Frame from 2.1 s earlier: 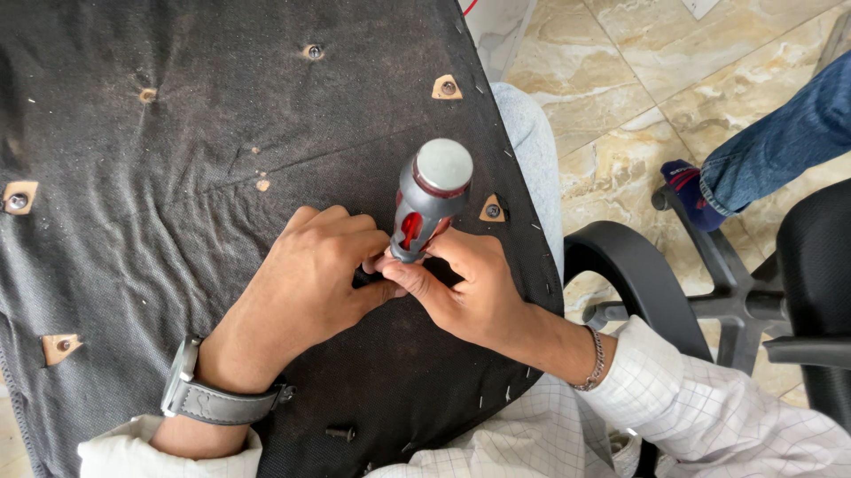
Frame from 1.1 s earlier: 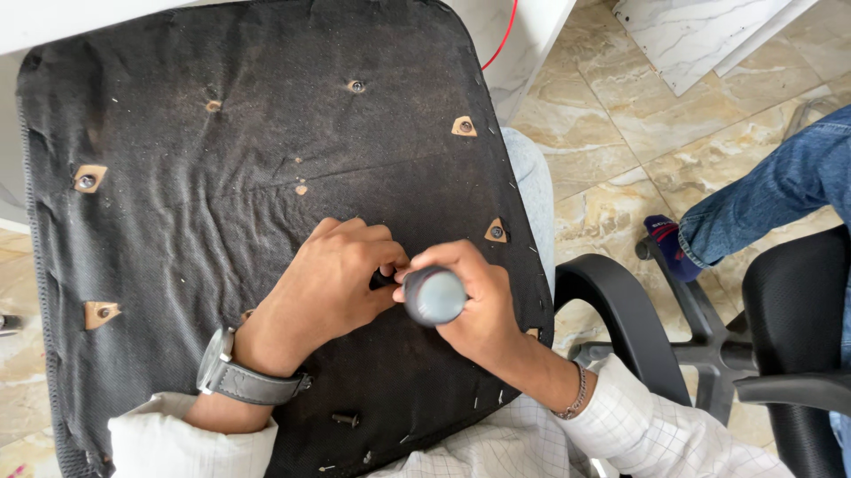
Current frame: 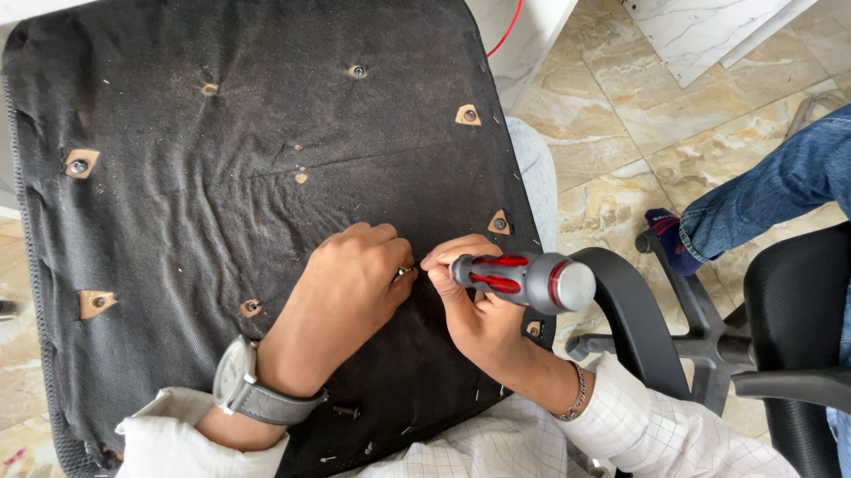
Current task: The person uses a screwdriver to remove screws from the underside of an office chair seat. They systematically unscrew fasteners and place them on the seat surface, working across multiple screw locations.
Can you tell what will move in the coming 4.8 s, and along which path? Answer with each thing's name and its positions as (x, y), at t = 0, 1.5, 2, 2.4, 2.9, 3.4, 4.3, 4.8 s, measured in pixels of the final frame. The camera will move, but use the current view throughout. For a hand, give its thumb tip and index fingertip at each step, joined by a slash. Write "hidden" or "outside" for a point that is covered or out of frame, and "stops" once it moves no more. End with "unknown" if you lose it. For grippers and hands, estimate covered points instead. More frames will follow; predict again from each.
gray and red screwdriver: (512, 278) (505, 237) (481, 259) (497, 230) (513, 205) (516, 220) (645, 171) (608, 173)
long silver screw: (403, 271) (416, 272) (416, 272) (413, 269) (413, 269) (407, 270) (370, 238) (364, 219)
left hand: (412, 273)/(399, 270) (407, 284)/(401, 270) (415, 283)/(401, 264) (419, 283)/(409, 259) (423, 282)/(401, 264) (416, 275)/(401, 262) (387, 230)/(377, 222) (515, 235)/(506, 217)
right hand: (431, 269)/(441, 262) (433, 263)/(431, 261) (430, 270)/(419, 260) (426, 259)/(421, 250) (439, 254)/(428, 244) (440, 256)/(432, 247) (553, 204)/(547, 202) (530, 210)/(524, 210)

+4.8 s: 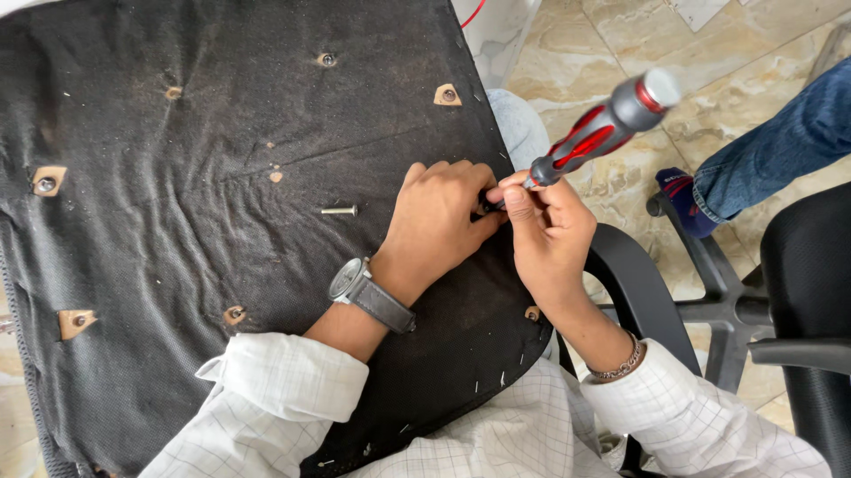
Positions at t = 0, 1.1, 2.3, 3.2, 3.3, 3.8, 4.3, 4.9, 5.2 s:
gray and red screwdriver: (590, 138) (565, 140) (517, 146) (520, 167) (510, 154) (516, 156) (525, 154) (562, 132) (567, 169)
right hand: (510, 186)/(505, 187) (499, 194)/(507, 185) (491, 199)/(491, 198) (488, 202)/(489, 188) (491, 201)/(482, 191) (489, 201)/(483, 190) (492, 200)/(486, 187) (506, 197)/(496, 190) (502, 201)/(512, 193)

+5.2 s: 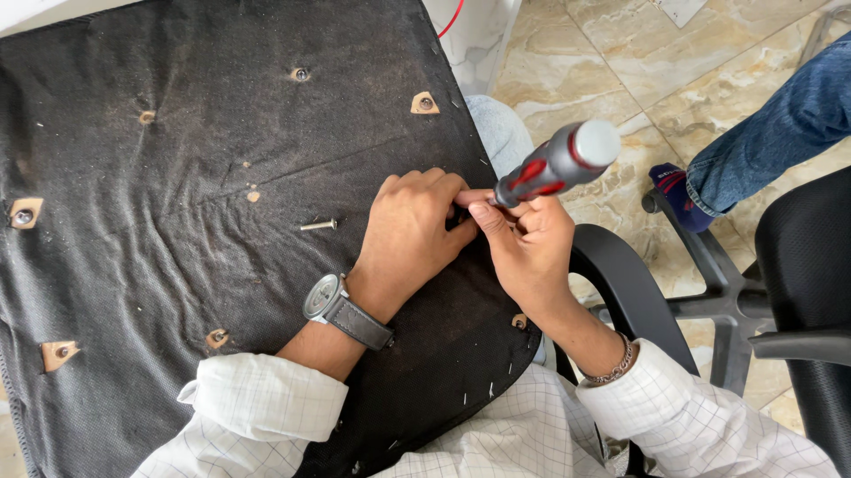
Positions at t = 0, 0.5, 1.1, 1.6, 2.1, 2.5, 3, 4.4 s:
gray and red screwdriver: (543, 170) (521, 171) (526, 153) (554, 151) (545, 156) (507, 149) (516, 139) (527, 149)
right hand: (479, 204)/(490, 196) (474, 206)/(483, 188) (483, 202)/(472, 192) (487, 198)/(480, 189) (483, 202)/(483, 190) (472, 205)/(484, 186) (473, 207)/(476, 190) (471, 205)/(461, 199)

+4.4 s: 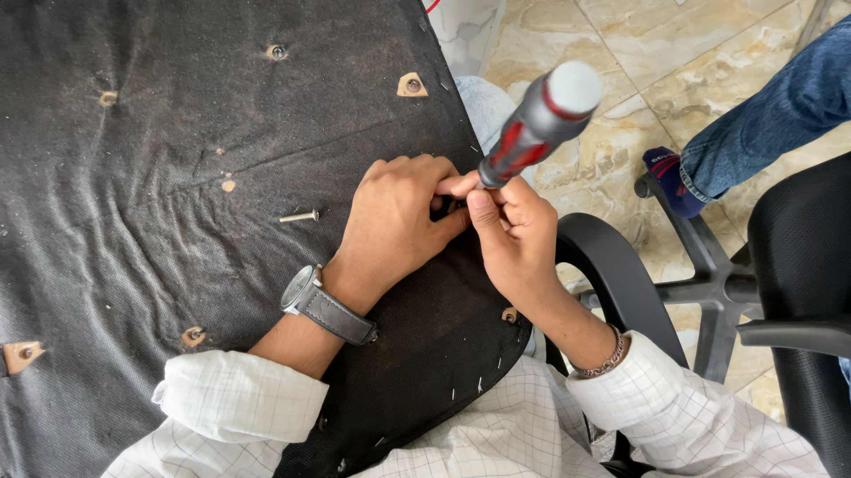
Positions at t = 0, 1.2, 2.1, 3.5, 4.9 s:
gray and red screwdriver: (529, 133) (422, 182) (473, 215) (579, 163) (550, 136)
left hand: (468, 206)/(446, 197) (474, 207)/(466, 178) (464, 199)/(477, 159) (470, 199)/(462, 183) (473, 208)/(464, 186)
right hand: (470, 191)/(460, 185) (458, 196)/(461, 190) (456, 199)/(468, 188) (481, 181)/(481, 178) (477, 182)/(488, 175)

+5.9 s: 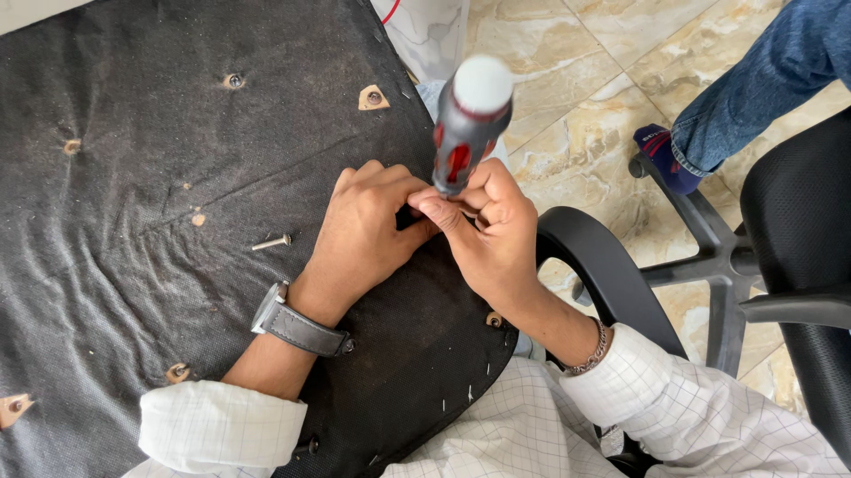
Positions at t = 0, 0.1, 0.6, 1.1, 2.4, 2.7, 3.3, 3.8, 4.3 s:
gray and red screwdriver: (465, 133) (454, 152) (476, 165) (416, 113) (434, 52) (395, 1) (396, 3) (391, 9) (385, 11)
round-headed metal screw: (374, 98) (374, 98) (374, 98) (374, 98) hidden hidden hidden hidden (352, 110)
left hand: (436, 222)/(430, 203) (434, 222)/(425, 205) (432, 221)/(425, 203) (438, 223)/(423, 206) (370, 93)/(363, 83) (373, 99)/(361, 96) (379, 95)/(364, 93) (375, 100)/(358, 93) (377, 89)/(351, 96)
right hand: (431, 199)/(441, 192) (429, 202)/(433, 194) (428, 206)/(430, 195) (434, 198)/(432, 193) (369, 85)/(369, 82) (360, 67)/(369, 60) (362, 69)/(364, 64) (363, 74)/(361, 69) (363, 69)/(369, 71)

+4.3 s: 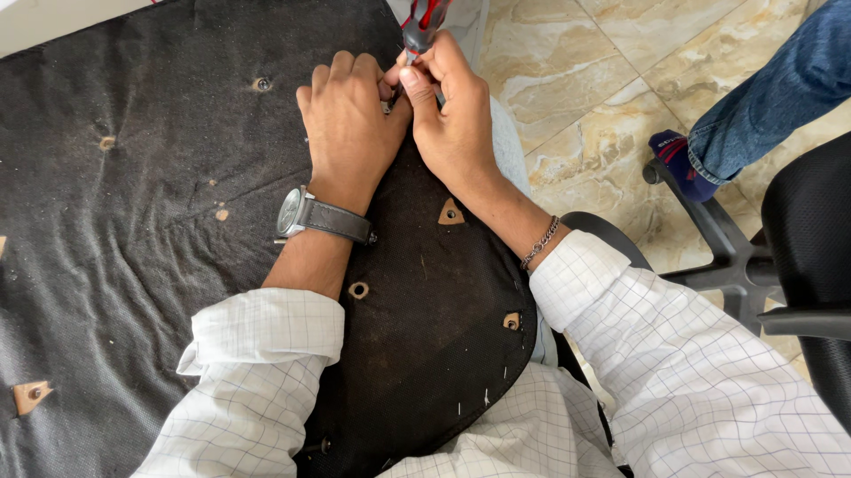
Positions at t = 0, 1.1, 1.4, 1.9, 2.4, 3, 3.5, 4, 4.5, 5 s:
gray and red screwdriver: (424, 15) (414, 16) (428, 6) (433, 3) (435, 10) (444, 5) outside outside (409, 24) (401, 20)
left hand: (404, 90)/(378, 96) (405, 89)/(391, 86) (405, 88)/(391, 87) (408, 93)/(391, 92) (409, 93)/(391, 95) (412, 92)/(398, 91) (412, 91)/(400, 93) (408, 100)/(398, 96) stops

